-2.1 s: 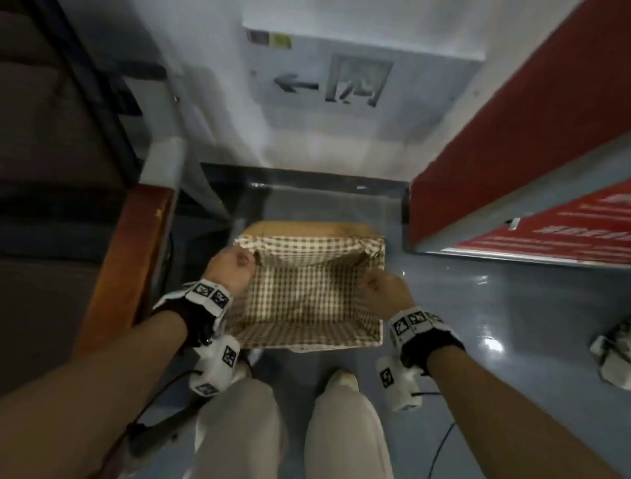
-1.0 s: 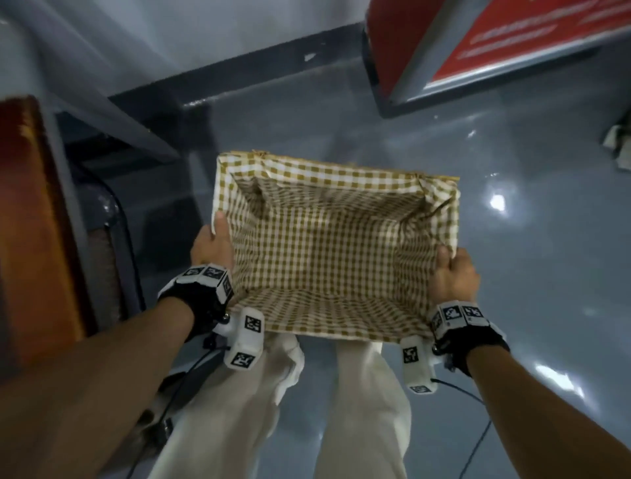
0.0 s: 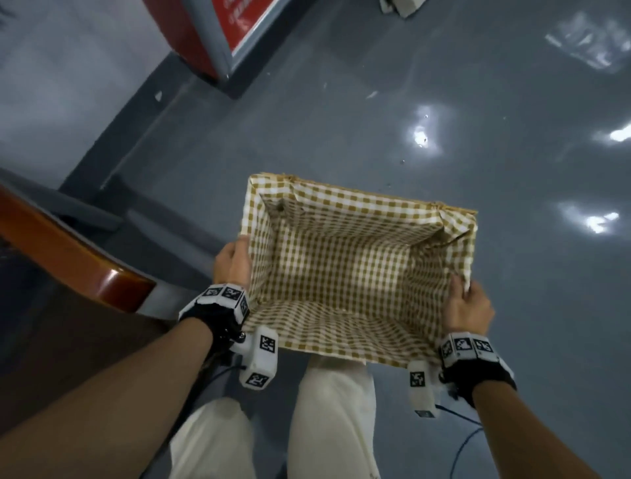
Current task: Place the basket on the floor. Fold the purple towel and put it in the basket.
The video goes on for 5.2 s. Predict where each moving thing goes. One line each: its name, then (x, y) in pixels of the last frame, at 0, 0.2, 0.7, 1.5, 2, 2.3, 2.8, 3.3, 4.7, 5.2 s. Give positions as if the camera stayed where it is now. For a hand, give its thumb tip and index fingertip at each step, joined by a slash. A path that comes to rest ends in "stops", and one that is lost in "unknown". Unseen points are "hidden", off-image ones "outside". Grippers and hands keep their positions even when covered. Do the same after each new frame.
wicker basket with checkered lining: (355, 271) (346, 318) (324, 421) (314, 397) (315, 389) (315, 389) (315, 389) hidden hidden hidden
purple towel: hidden hidden hidden hidden hidden outside outside outside outside (7, 441)
left hand: (243, 235)/(248, 250) (235, 268)/(243, 277) (222, 352)/(233, 347) (253, 354)/(258, 348) (230, 383)/(235, 375) outside outside outside outside outside
right hand: (458, 276)/(454, 290) (459, 346)/(450, 359) outside (382, 448)/(380, 450) (330, 456)/(347, 447) outside outside outside outside outside

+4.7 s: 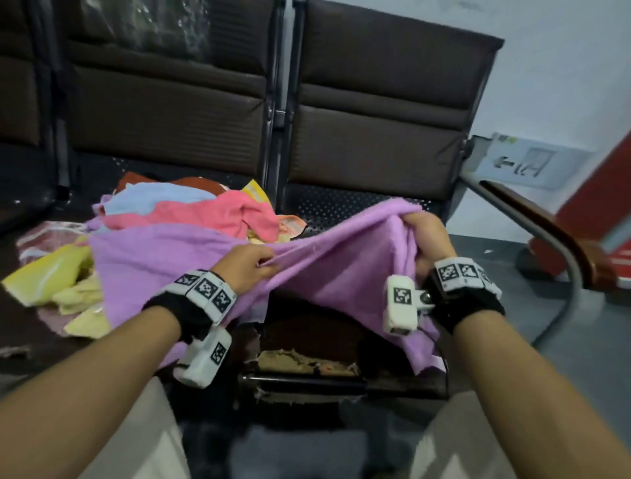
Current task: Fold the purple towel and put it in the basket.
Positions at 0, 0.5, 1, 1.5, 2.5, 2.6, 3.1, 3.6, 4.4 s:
purple towel: (311, 262) (326, 270) (304, 307) (315, 302) (283, 286) (285, 287) (299, 289) (303, 292) (271, 279)
left hand: (276, 267)/(269, 274) (333, 219)/(336, 228) (307, 276)/(303, 257) (323, 342)/(329, 327) (291, 246)/(303, 242) (289, 248)/(304, 240) (304, 245)/(310, 236) (312, 251)/(317, 245) (248, 218)/(261, 222)
right hand: (393, 216)/(389, 218) (389, 248)/(381, 217) (349, 286)/(347, 276) (357, 352)/(343, 326) (338, 248)/(331, 251) (335, 250)/(326, 256) (315, 247)/(312, 248) (311, 247)/(318, 247) (326, 286)/(327, 287)

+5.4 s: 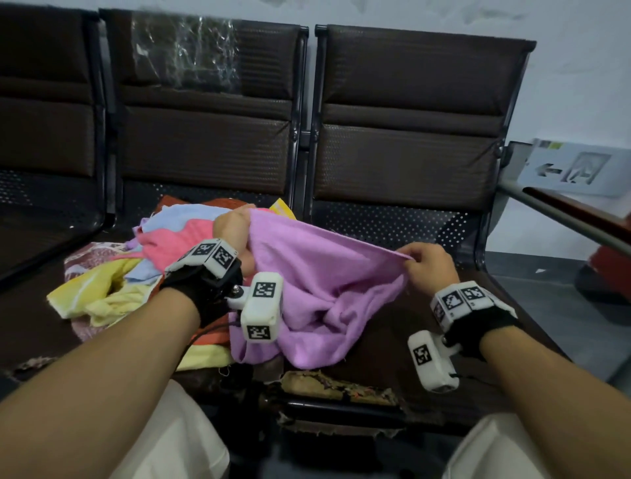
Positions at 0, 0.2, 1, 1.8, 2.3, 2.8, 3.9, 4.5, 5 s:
purple towel: (315, 288) (315, 293) (331, 268) (335, 312) (332, 316) (327, 314) (323, 313) (340, 310) (356, 333)
left hand: (254, 216)/(256, 214) (229, 221)/(232, 223) (268, 201)/(276, 203) (244, 268)/(257, 271) (248, 313)/(256, 322) (244, 252)/(246, 269) (289, 245)/(292, 257) (240, 232)/(239, 235) (298, 315)/(276, 305)
right hand: (407, 261)/(393, 257) (395, 251)/(393, 261) (415, 226)/(409, 220) (405, 313)/(415, 325) (409, 334)/(405, 330) (418, 333)/(416, 339) (362, 297)/(361, 294) (417, 331)/(409, 341) (390, 323)/(398, 312)

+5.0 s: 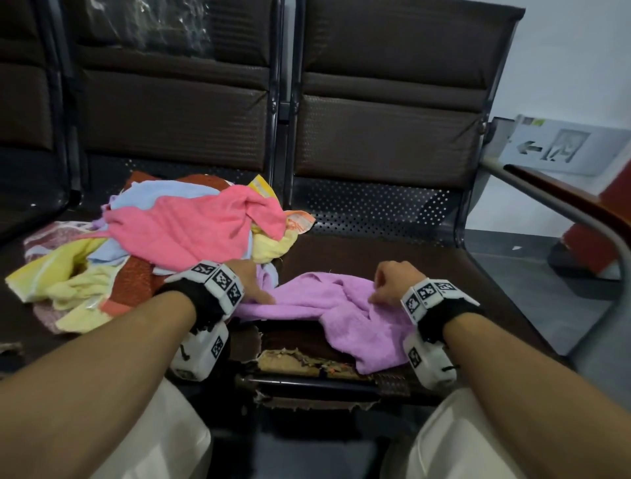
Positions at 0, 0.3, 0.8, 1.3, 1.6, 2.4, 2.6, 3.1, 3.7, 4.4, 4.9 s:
purple towel: (335, 311) (327, 308) (323, 293) (312, 290) (314, 294) (318, 292) (322, 292) (318, 288) (303, 296) (314, 296) (343, 268)
left hand: (276, 294)/(254, 285) (279, 321)/(263, 302) (264, 255)/(263, 259) (252, 250)/(247, 251) (274, 243)/(257, 245) (302, 225)/(303, 223) (305, 211)/(319, 229) (262, 210)/(277, 213) (216, 223)/(225, 223) (239, 236)/(246, 229) (257, 174)/(265, 183)
right hand: (368, 301)/(377, 290) (367, 286)/(360, 289) (359, 315)/(357, 301) (346, 312)/(335, 306) (325, 291)/(327, 285) (309, 233)/(309, 231) (310, 231)/(313, 232) (315, 263)/(338, 260) (371, 288)/(373, 275) (403, 250)/(408, 258) (465, 147)/(458, 145)

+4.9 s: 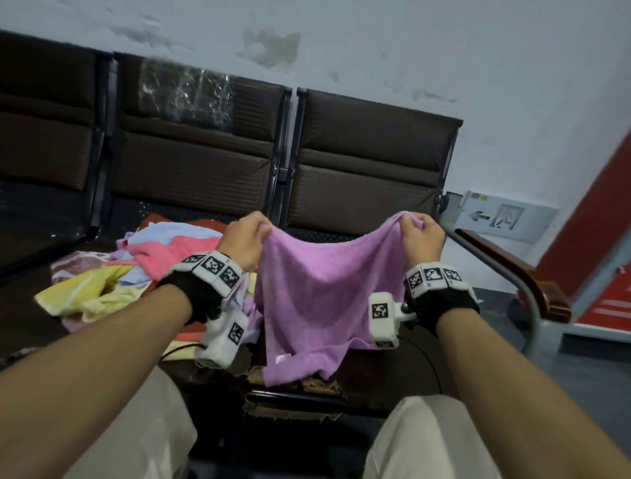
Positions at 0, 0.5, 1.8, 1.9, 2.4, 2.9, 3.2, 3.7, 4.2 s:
purple towel: (320, 296) (328, 252) (304, 325) (305, 324) (304, 321) (296, 324) (302, 322) (312, 272) (328, 195)
left hand: (264, 226)/(268, 232) (241, 130)/(250, 131) (305, 267)/(309, 266) (305, 264)/(310, 265) (301, 261)/(309, 261) (282, 249)/(290, 254) (307, 272)/(306, 256) (301, 205)/(290, 202) (305, 155)/(303, 156)
right hand: (405, 217)/(400, 215) (441, 166)/(432, 178) (304, 271)/(306, 271) (305, 268)/(309, 270) (307, 266)/(316, 279) (314, 295)/(316, 288) (338, 288)/(338, 286) (353, 196)/(349, 200) (366, 164)/(365, 166)

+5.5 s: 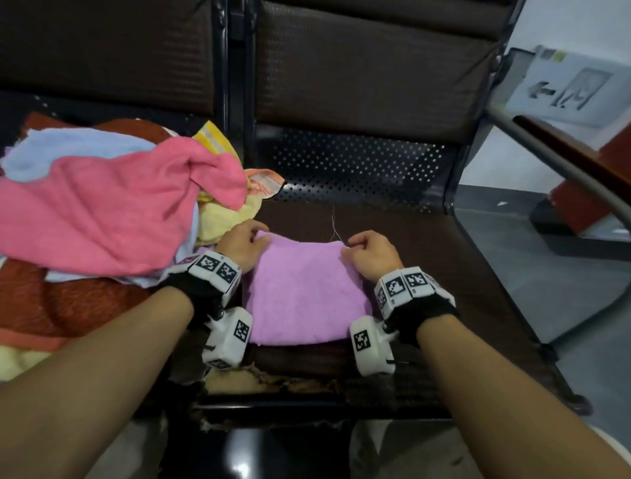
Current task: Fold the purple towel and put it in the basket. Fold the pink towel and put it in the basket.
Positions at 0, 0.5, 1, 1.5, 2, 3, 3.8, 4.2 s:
purple towel: (304, 290) (298, 286) (304, 290) (298, 271) (295, 297) outside outside outside
left hand: (268, 238)/(266, 229) (306, 323)/(303, 296) (269, 283)/(276, 276) (263, 256)/(259, 256) (262, 296)/(270, 266) outside outside outside
right hand: (345, 250)/(348, 242) (342, 326)/(321, 300) (344, 320)/(336, 290) (330, 251)/(345, 258) (321, 257)/(330, 271) outside outside outside

